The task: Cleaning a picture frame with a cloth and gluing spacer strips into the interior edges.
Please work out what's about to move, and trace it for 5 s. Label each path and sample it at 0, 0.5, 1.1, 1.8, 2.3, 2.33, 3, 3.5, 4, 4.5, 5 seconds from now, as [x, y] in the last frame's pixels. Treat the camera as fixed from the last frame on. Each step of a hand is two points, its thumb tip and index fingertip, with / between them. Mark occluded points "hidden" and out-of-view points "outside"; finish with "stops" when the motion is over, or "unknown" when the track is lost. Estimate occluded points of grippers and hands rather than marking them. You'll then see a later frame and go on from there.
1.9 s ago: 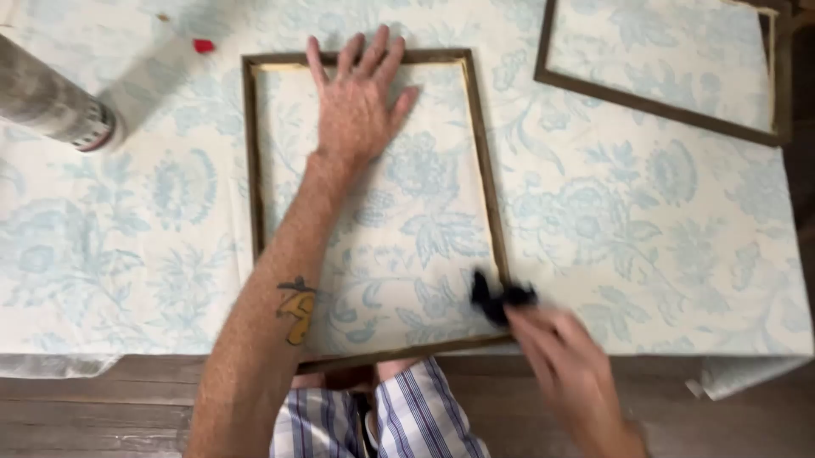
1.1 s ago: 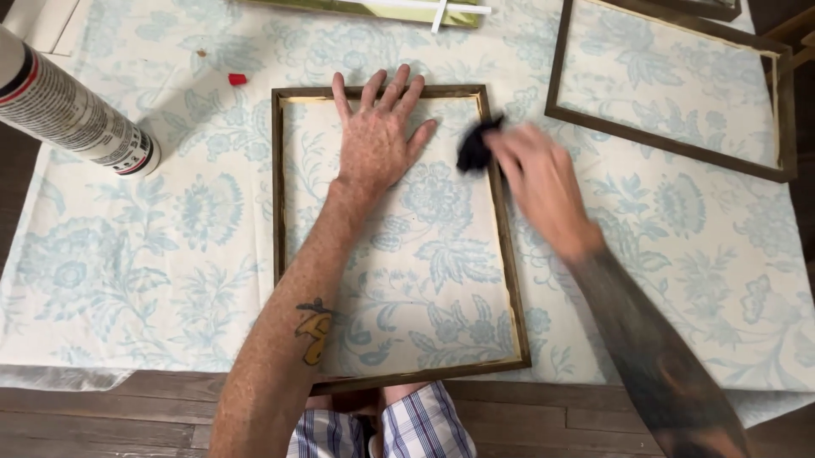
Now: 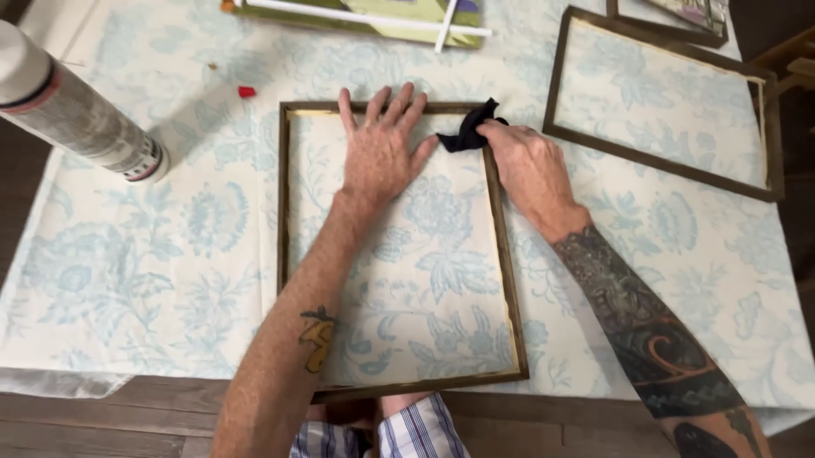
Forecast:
black cloth: [471, 129] [468, 121] [498, 298] [504, 357] [486, 207] [491, 241] [489, 225] [481, 171] [492, 239] [511, 339] [514, 338]
brown wooden picture frame: [397, 244] [394, 244] [392, 243] [386, 239] [384, 241] [386, 243] [383, 241] stops
right hand: [502, 147]/[479, 127] [492, 135]/[478, 127] [563, 336]/[500, 305] [559, 407]/[515, 368] [511, 226]/[472, 193] [518, 267]/[482, 232] [501, 232]/[478, 220] [483, 173]/[487, 162] [497, 240]/[495, 222] [514, 360]/[521, 347] [518, 355]/[526, 351]

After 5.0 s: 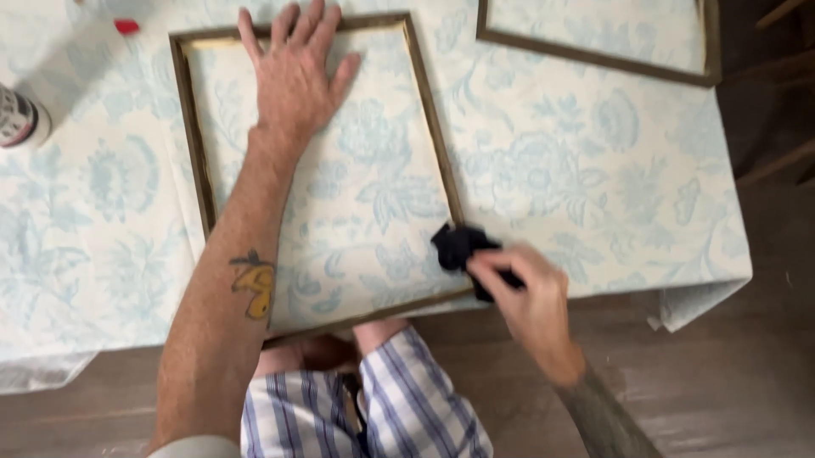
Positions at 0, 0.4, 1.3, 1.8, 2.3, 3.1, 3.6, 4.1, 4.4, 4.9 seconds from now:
black cloth: [466, 252] [468, 256] [465, 247] [466, 244] [451, 181] [433, 159] [401, 33] [422, 131] [397, 24] [397, 30]
brown wooden picture frame: [318, 176] [320, 175] [321, 173] [320, 173] [319, 173] [320, 174] [331, 177] [333, 177] [334, 178] [339, 180]
right hand: [472, 267]/[479, 262] [479, 279]/[484, 276] [475, 269]/[484, 263] [470, 257]/[479, 242] [451, 184]/[460, 177] [450, 183]/[447, 186] [400, 14]/[406, 24] [435, 145]/[428, 140] [403, 1]/outside [408, 24]/[406, 22]

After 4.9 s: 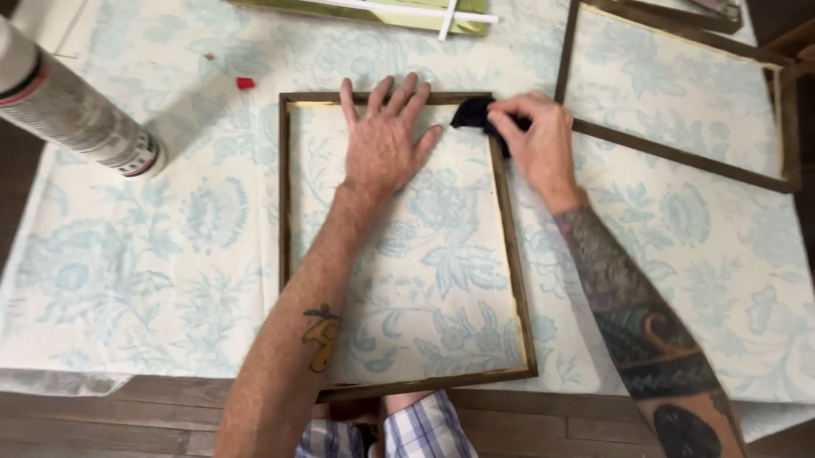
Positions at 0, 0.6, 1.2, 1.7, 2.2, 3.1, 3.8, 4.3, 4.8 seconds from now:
black cloth: [479, 116] [501, 296] [530, 358] [600, 449] outside outside outside outside outside
brown wooden picture frame: [401, 242] [395, 237] [393, 241] [402, 241] [449, 274] outside outside outside outside
left hand: [445, 128]/[426, 81] [441, 128]/[424, 84] [443, 130]/[427, 89] [480, 216]/[513, 187] [508, 311]/[537, 306] outside outside outside outside
right hand: [490, 112]/[488, 110] [525, 307]/[512, 297] [542, 380]/[539, 363] [629, 456]/[620, 438] outside/[649, 446] outside/[606, 442] outside outside outside

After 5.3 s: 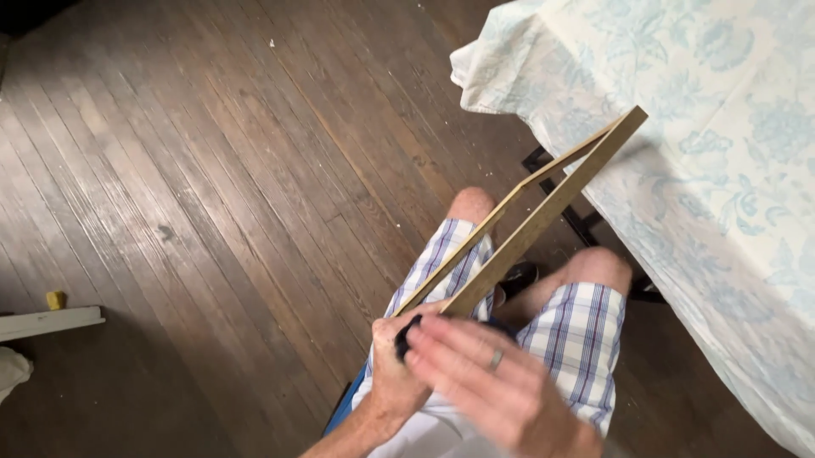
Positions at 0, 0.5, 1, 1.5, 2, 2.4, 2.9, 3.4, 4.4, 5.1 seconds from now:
black cloth: [407, 338] [411, 333] [516, 291] [484, 341] [553, 198] [554, 230] [589, 188] [659, 146] [600, 195] [585, 196]
brown wooden picture frame: [520, 229] [520, 227] [516, 229] [514, 233] [513, 242] [498, 246] [472, 257] [459, 264] stops
left hand: [436, 325]/[454, 306] [437, 325]/[452, 304] [443, 336]/[450, 333] [450, 324]/[457, 316] [451, 324]/[452, 307] [432, 326]/[431, 310] [406, 336]/[398, 318] [390, 344]/[382, 326] [393, 344]/[388, 325] [397, 339]/[391, 321]
right hand: [437, 376]/[409, 355] [438, 373]/[413, 353] [462, 358]/[444, 324] [479, 327]/[460, 293] [567, 220]/[557, 197] [494, 283]/[478, 273] [635, 195]/[606, 158] [605, 172]/[591, 153] [573, 287]/[607, 157] [613, 195]/[593, 172]

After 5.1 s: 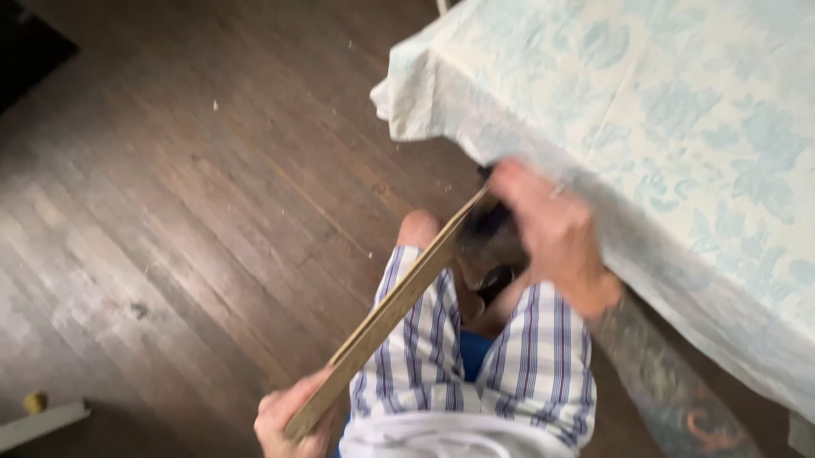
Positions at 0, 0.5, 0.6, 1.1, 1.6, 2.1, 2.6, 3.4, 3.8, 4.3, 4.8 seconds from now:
black cloth: [485, 214] [517, 152] [549, 194] [437, 245] [372, 381] [458, 289] [491, 224] [407, 311] [433, 315] [445, 316] [449, 314]
brown wooden picture frame: [399, 302] [402, 299] [402, 305] [406, 296] [412, 293] [414, 289] [422, 279] [429, 262] [432, 264] stops
left hand: [343, 385]/[335, 369] [344, 389]/[338, 372] [347, 390]/[340, 374] [352, 391]/[344, 368] [360, 387]/[351, 360] [367, 381]/[363, 358] [372, 371]/[369, 370] [364, 370]/[376, 357] [377, 363]/[382, 344] stops
right hand: [511, 208]/[485, 192] [494, 215]/[475, 201] [505, 209]/[480, 197] [423, 304]/[401, 294] [413, 334]/[387, 321] [455, 272]/[433, 257] [444, 293]/[422, 275] [385, 367]/[364, 349] [374, 357]/[366, 341] [390, 355]/[372, 342] [392, 358]/[377, 348]

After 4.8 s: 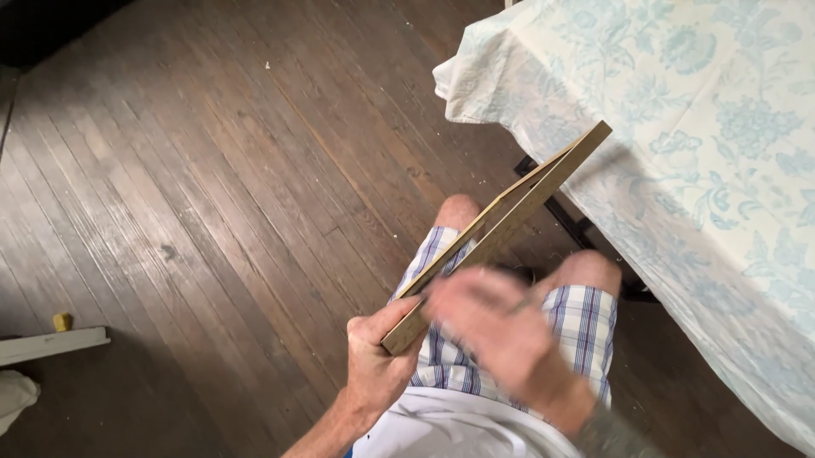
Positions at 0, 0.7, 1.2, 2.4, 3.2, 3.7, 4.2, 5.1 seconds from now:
black cloth: [509, 276] [432, 341] [482, 305] [451, 313] [474, 253] [417, 322] [599, 131] [515, 205]
brown wooden picture frame: [493, 237] [491, 232] [493, 232] [484, 232] [490, 240] [463, 261] [426, 278] [418, 285]
left hand: [421, 323]/[429, 303] [428, 325]/[432, 301] [419, 326]/[425, 302] [403, 336]/[421, 307] [419, 323]/[427, 313] [392, 343]/[394, 329] [351, 363]/[352, 345] [344, 364]/[354, 348]
right hand: [446, 310]/[434, 297] [436, 331]/[426, 311] [427, 339]/[412, 321] [430, 342]/[402, 320] [475, 284]/[456, 270] [447, 303]/[428, 289] [543, 198]/[524, 179] [506, 223]/[491, 209]

